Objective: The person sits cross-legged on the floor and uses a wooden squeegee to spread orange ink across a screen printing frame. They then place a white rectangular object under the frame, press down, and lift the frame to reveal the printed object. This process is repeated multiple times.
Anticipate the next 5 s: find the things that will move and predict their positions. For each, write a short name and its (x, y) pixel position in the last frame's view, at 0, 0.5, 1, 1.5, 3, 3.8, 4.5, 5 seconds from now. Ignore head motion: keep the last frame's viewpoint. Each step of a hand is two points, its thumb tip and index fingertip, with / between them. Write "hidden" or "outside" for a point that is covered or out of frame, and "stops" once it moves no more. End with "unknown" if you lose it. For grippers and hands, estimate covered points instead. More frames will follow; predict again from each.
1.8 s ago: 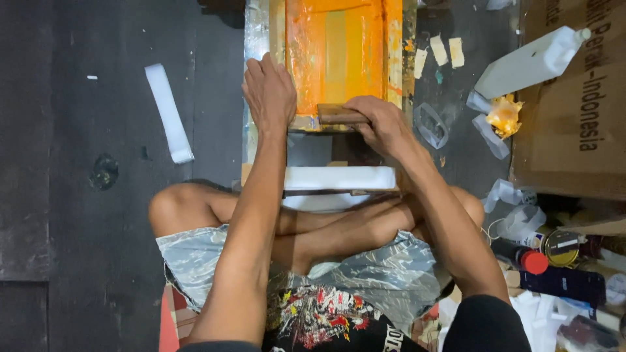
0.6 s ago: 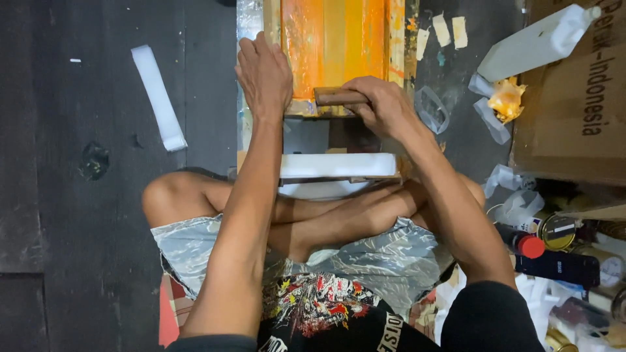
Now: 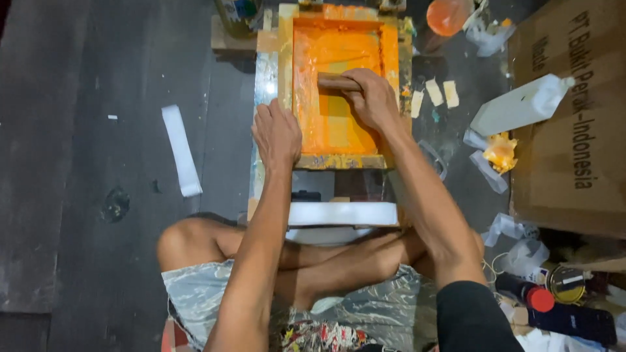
wooden squeegee: (339, 83) (344, 159) (342, 77) (346, 151) (346, 151) (343, 157) (389, 132) (391, 133)
right hand: (351, 87)/(338, 81) (353, 151)/(343, 148) (351, 83)/(338, 77) (351, 142)/(342, 142) (361, 147)/(346, 138) (356, 152)/(345, 141) (384, 133)/(392, 126) (388, 136)/(404, 126)

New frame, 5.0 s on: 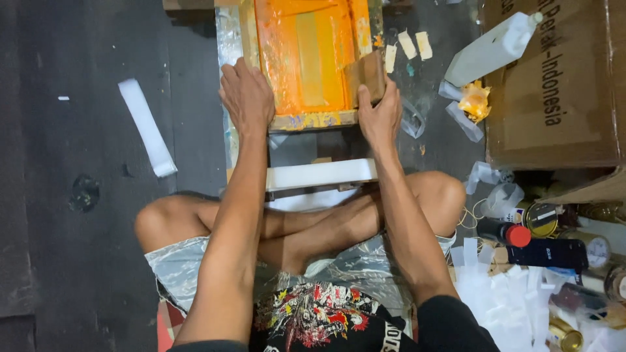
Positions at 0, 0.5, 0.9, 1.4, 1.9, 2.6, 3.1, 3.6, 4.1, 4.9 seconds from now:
wooden screen printing frame with orange ink: (307, 51) (311, 52) (311, 56) (320, 30) outside (318, 13) (314, 22) (311, 43) (305, 51) (308, 52)
translucent white strip: hidden hidden hidden (312, 81) (312, 81) (309, 86) (339, 141) (354, 143) (244, 88) (143, 99)
left hand: (253, 71)/(247, 65) (259, 108)/(251, 102) (258, 123)/(247, 103) (237, 55)/(231, 28) outside outside (242, 40)/(238, 39) (256, 121)/(248, 111) (235, 112)/(263, 119) (145, 153)/(146, 149)
right hand: (364, 88)/(379, 77) (371, 114)/(382, 109) (390, 112)/(387, 104) (331, 145)/(327, 132) (328, 151)/(324, 141) (316, 140)/(319, 123) (375, 138)/(369, 133) (411, 131)/(402, 122) (293, 130)/(285, 126) (158, 117)/(161, 121)

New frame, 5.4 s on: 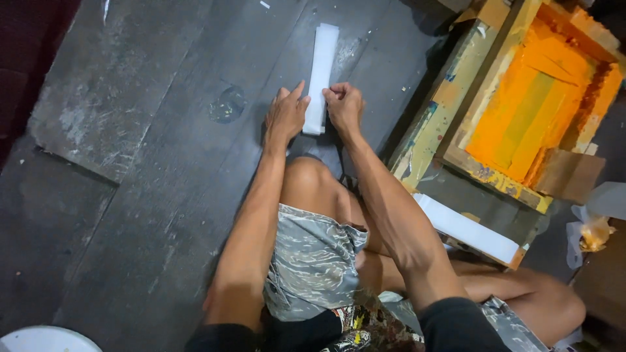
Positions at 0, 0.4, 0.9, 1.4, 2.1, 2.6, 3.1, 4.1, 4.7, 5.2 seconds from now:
wooden screen printing frame with orange ink: (533, 104) (533, 104) (533, 104) (533, 104) (533, 104) (533, 104) (533, 104) outside outside outside
translucent white strip: hidden hidden hidden (457, 220) (461, 221) (517, 224) (547, 204) (499, 160) (513, 138) (527, 132)
left hand: (307, 95)/(303, 83) (311, 95)/(306, 83) (304, 87)/(285, 71) (425, 199)/(430, 181) (450, 201)/(443, 202) (516, 200)/(524, 200) (490, 214)/(493, 207) (603, 109)/(574, 61) (611, 100)/(589, 51) outside/(592, 46)
right hand: (327, 89)/(331, 88) (326, 94)/(328, 93) (369, 94)/(365, 90) (467, 217)/(474, 209) (460, 218)/(467, 209) (522, 243)/(524, 237) (531, 207)/(522, 199) (515, 182)/(517, 180) (485, 182)/(483, 168) (489, 175)/(489, 162)

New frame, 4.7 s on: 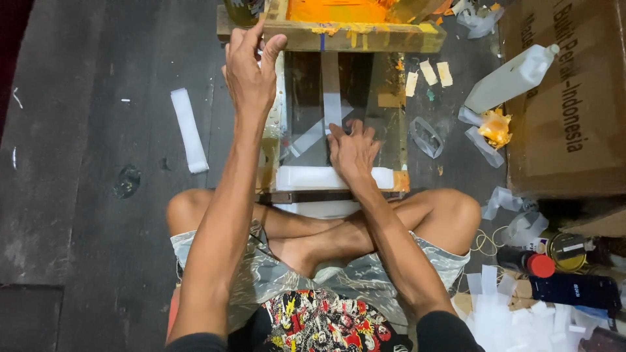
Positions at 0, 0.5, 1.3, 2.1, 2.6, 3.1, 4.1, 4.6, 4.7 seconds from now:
wooden squeegee: (416, 8) (416, 8) (416, 8) (416, 8) (416, 8) (400, 87) (332, 54) (345, 71) (346, 48)
wooden screen printing frame with orange ink: (347, 18) (349, 17) (349, 14) (343, 49) (340, 65) (335, 62) stops
translucent white strip: (332, 94) (334, 85) (334, 80) (336, 103) hidden hidden hidden hidden hidden
left hand: (281, 38)/(266, 17) (281, 29)/(267, 13) (282, 23)/(271, 10) (289, 89)/(276, 75) (291, 136)/(282, 126) (299, 79)/(279, 82) (284, 81)/(281, 83) stops
right hand: (334, 137)/(330, 127) (332, 130)/(330, 121) (331, 133)/(334, 122) (343, 150)/(340, 144) (349, 153)/(348, 148) (376, 110)/(396, 106) (344, 97)/(333, 94) (346, 109)/(340, 101) (349, 85)/(343, 77)

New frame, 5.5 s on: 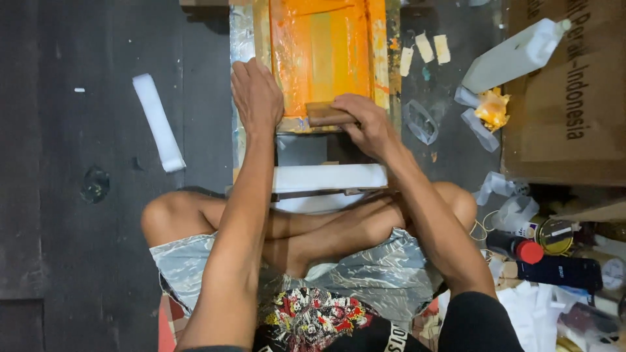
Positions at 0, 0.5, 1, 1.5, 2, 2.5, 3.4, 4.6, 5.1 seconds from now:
wooden squeegee: (333, 114) (327, 45) (321, 69) (327, 107) (317, 34) (328, 116) (320, 59) (318, 48) (324, 117)
left hand: (260, 69)/(259, 65) (261, 71)/(259, 70) (260, 70)/(261, 71) (261, 72)/(257, 63) (262, 71)/(258, 68) (260, 69)/(257, 64) (258, 74)/(261, 78) (260, 73)/(256, 73) (257, 67)/(254, 63)
right hand: (341, 119)/(334, 103) (337, 54)/(326, 40) (323, 74)/(320, 64) (348, 114)/(331, 99) (327, 41)/(316, 32) (343, 119)/(331, 105) (329, 64)/(322, 54) (333, 54)/(318, 44) (336, 114)/(324, 115)

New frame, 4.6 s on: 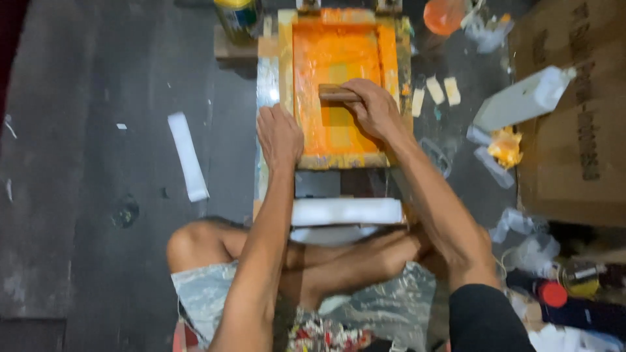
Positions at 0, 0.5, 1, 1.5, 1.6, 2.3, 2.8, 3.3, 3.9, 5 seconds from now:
wooden squeegee: (340, 94) (346, 153) (338, 74) (344, 141) (346, 151) (337, 76) (344, 151) (334, 77) (344, 149) (340, 137)
right hand: (352, 98)/(340, 89) (355, 152)/(344, 153) (350, 79)/(338, 68) (359, 148)/(344, 132) (364, 158)/(347, 144) (350, 81)/(338, 71) (354, 152)/(343, 148) (348, 81)/(333, 71) (362, 154)/(347, 140) (355, 143)/(343, 129)

